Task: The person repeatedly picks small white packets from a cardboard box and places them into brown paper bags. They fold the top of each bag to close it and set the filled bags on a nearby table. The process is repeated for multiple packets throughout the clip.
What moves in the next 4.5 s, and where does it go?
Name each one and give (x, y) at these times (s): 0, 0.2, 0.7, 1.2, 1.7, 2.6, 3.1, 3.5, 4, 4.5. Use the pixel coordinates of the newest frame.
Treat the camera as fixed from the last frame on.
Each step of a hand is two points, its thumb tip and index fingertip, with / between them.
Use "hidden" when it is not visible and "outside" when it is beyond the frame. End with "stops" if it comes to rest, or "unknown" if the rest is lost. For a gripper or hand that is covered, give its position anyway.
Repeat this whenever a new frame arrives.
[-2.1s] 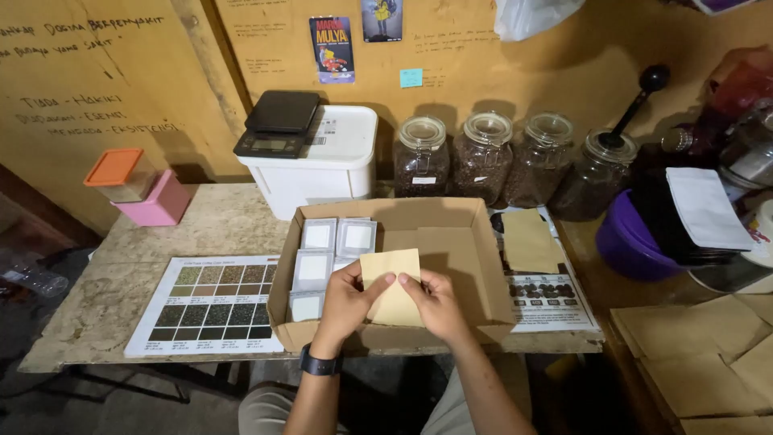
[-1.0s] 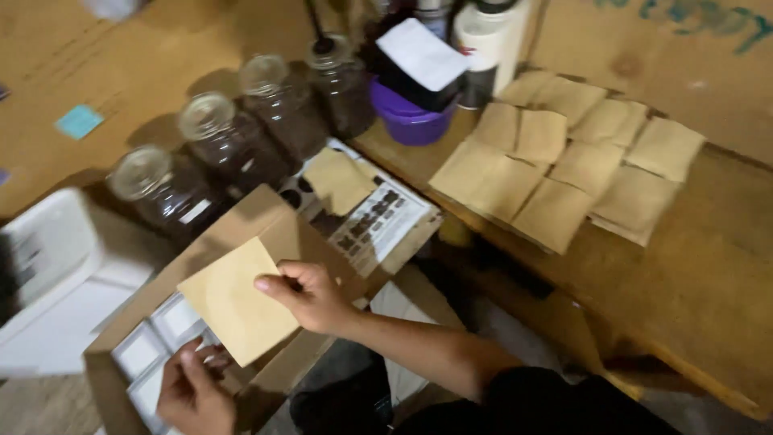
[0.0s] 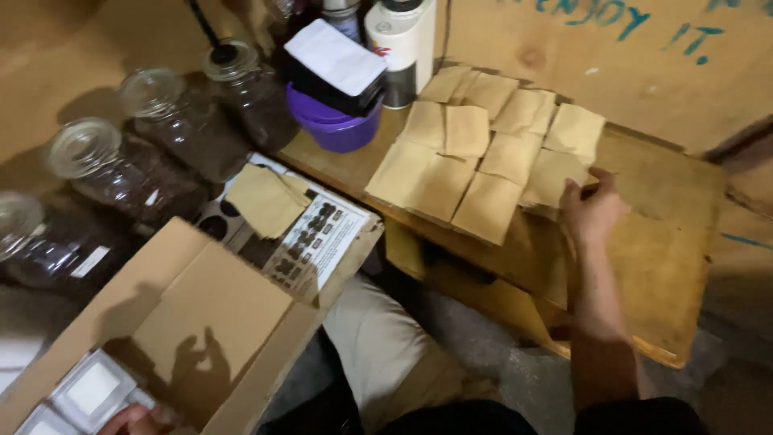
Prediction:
brown paper bag: (266, 199) (266, 199) (266, 199) (266, 199) (262, 202) (279, 202) (168, 361) (161, 374) outside outside
right hand: (568, 183)/(587, 172) (572, 179)/(582, 177) (333, 229)/(331, 217) (290, 231)/(273, 213) (286, 229)/(282, 227) (302, 200)/(303, 196) (194, 330)/(189, 327) (180, 347)/(179, 337) outside/(199, 421) outside/(199, 413)

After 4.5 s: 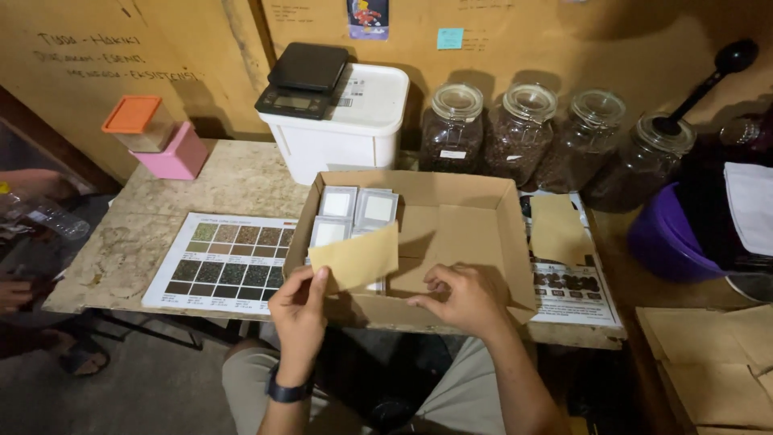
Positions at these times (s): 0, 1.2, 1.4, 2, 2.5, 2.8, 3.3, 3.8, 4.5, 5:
brown paper bag: (355, 257) (376, 241) (377, 242) (382, 240) (371, 240) (385, 240) (386, 236) (358, 258) (354, 265) (365, 263)
left hand: (323, 272)/(328, 275) (403, 257)/(395, 258) (403, 253)/(396, 257) (401, 252)/(399, 252) (396, 255)/(396, 262) (397, 250)/(397, 266) (369, 249)/(382, 228) (338, 236)/(347, 202) (347, 250)/(339, 195) (359, 250)/(339, 196)
right hand: (410, 305)/(427, 288) (392, 274)/(398, 247) (393, 271)/(397, 246) (398, 268)/(398, 253) (413, 254)/(410, 253) (418, 261)/(412, 260) (417, 263)/(405, 263) (398, 294)/(382, 285) (383, 303)/(381, 304) (382, 303)/(380, 298)

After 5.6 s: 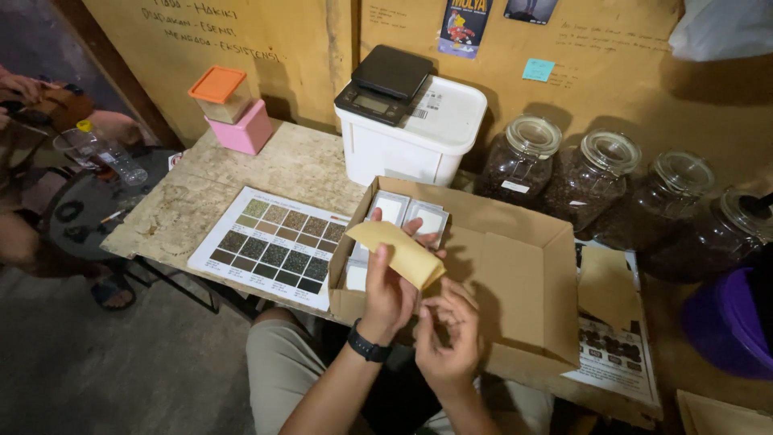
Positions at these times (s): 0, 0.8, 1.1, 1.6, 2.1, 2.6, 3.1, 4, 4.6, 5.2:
brown paper bag: (397, 253) (416, 259) (423, 276) (366, 246) (369, 242) (370, 239) (377, 230) (386, 247) (396, 254) (420, 244)
small white packet: (426, 219) (426, 219) (426, 219) (426, 219) (426, 219) (421, 213) (450, 218) (449, 270) (449, 276) (448, 284)
left hand: (386, 246)/(383, 210) (390, 263)/(395, 210) (413, 295)/(396, 206) (350, 242)/(345, 208) (340, 225)/(350, 212) (341, 222)/(351, 208) (350, 221)/(353, 208) (393, 252)/(351, 203) (415, 268)/(367, 206) (395, 241)/(376, 205)
right hand: (423, 308)/(443, 287) (430, 287)/(446, 268) (432, 295)/(439, 276) (438, 279)/(449, 270) (426, 241)/(424, 218) (432, 219)/(436, 216) (471, 213)/(462, 202) (448, 266)/(444, 255) (441, 275)/(451, 250) (451, 280)/(440, 271)

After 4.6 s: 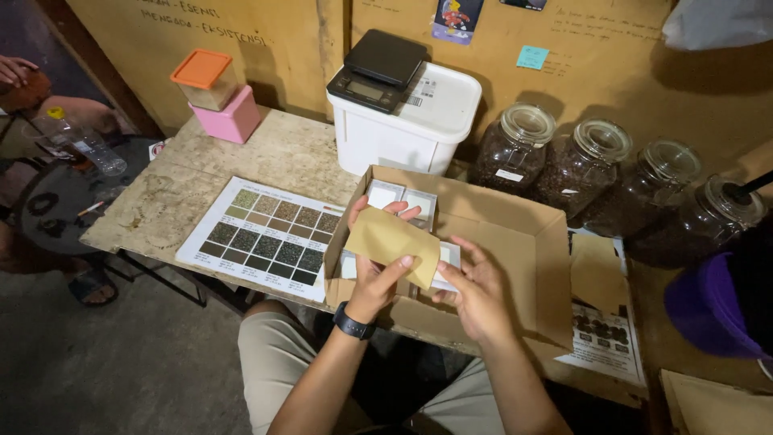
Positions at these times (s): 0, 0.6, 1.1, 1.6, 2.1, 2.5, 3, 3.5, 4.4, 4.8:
brown paper bag: (394, 245) (418, 235) (403, 250) (401, 257) (412, 269) (412, 268) (395, 255) (402, 262) (394, 283) (384, 285)
small white packet: (446, 266) (449, 278) (425, 290) (429, 295) hidden hidden hidden hidden hidden hidden
left hand: (414, 259)/(363, 196) (393, 232)/(371, 196) (387, 222)/(385, 211) (384, 229)/(390, 219) (400, 244)/(401, 232) (400, 245)/(405, 235) (363, 223)/(395, 234) (366, 230)/(410, 237) (366, 278)/(391, 221) (357, 281)/(377, 226)
right hand: (438, 266)/(447, 240) (450, 271)/(438, 262) (435, 292)/(429, 284) (424, 298)/(426, 286) (424, 301)/(424, 288) (430, 300)/(426, 287) (447, 302)/(447, 299) (450, 298)/(460, 282) (413, 315)/(421, 294) (408, 313)/(417, 297)

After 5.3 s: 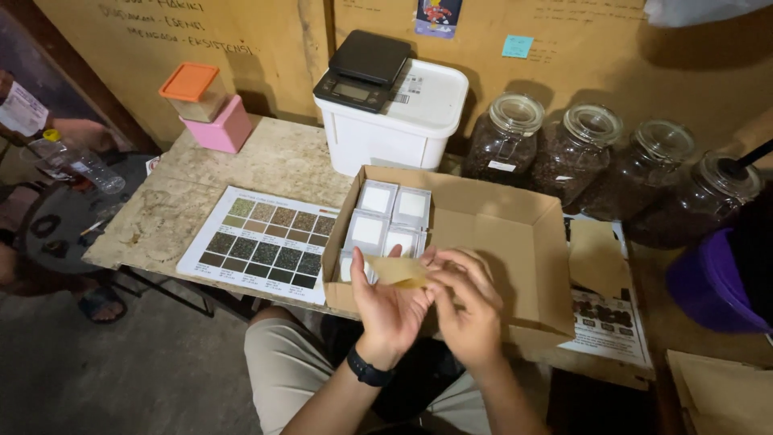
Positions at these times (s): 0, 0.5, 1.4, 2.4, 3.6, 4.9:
brown paper bag: (399, 271) (459, 276) (451, 281) (471, 271) outside outside
left hand: (358, 251)/(395, 250) (450, 283)/(440, 263) (444, 294)/(443, 272) (434, 287)/(432, 287) (421, 253)/(414, 242) (434, 269)/(421, 254)
right hand: (436, 278)/(429, 273) (479, 271)/(490, 254) (461, 302)/(457, 300) (465, 306)/(462, 308) outside outside

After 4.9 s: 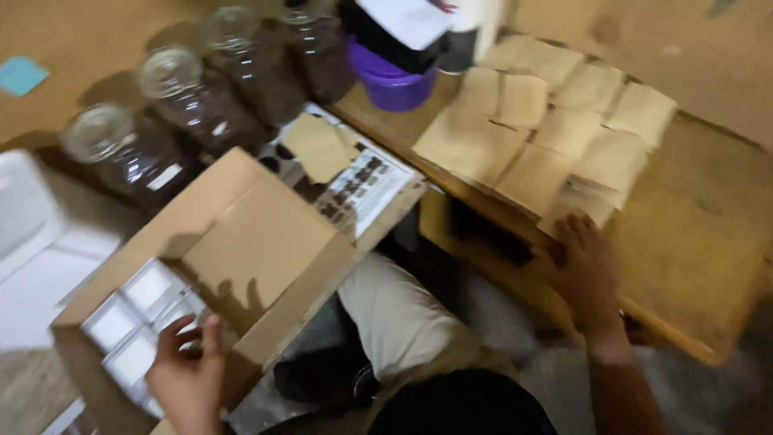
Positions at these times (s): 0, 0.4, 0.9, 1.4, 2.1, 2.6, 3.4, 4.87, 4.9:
brown paper bag: (318, 146) (318, 146) (318, 146) (348, 134) (204, 284) (202, 298) (202, 297) (153, 314) (147, 315)
left hand: (213, 319)/(194, 321) (223, 321)/(205, 322) (228, 315)/(206, 315) (221, 319)/(201, 319) (169, 338)/(195, 337) (182, 336)/(192, 349) (165, 337)/(177, 342) (122, 345)/(139, 352) (121, 344)/(137, 351)
right hand: (537, 252)/(559, 224) (470, 219)/(480, 202) (342, 176)/(326, 154) (376, 147)/(367, 137) (230, 265)/(221, 261) (225, 286)/(220, 283) (230, 275)/(227, 281) (233, 286)/(242, 289) (234, 286)/(243, 288)

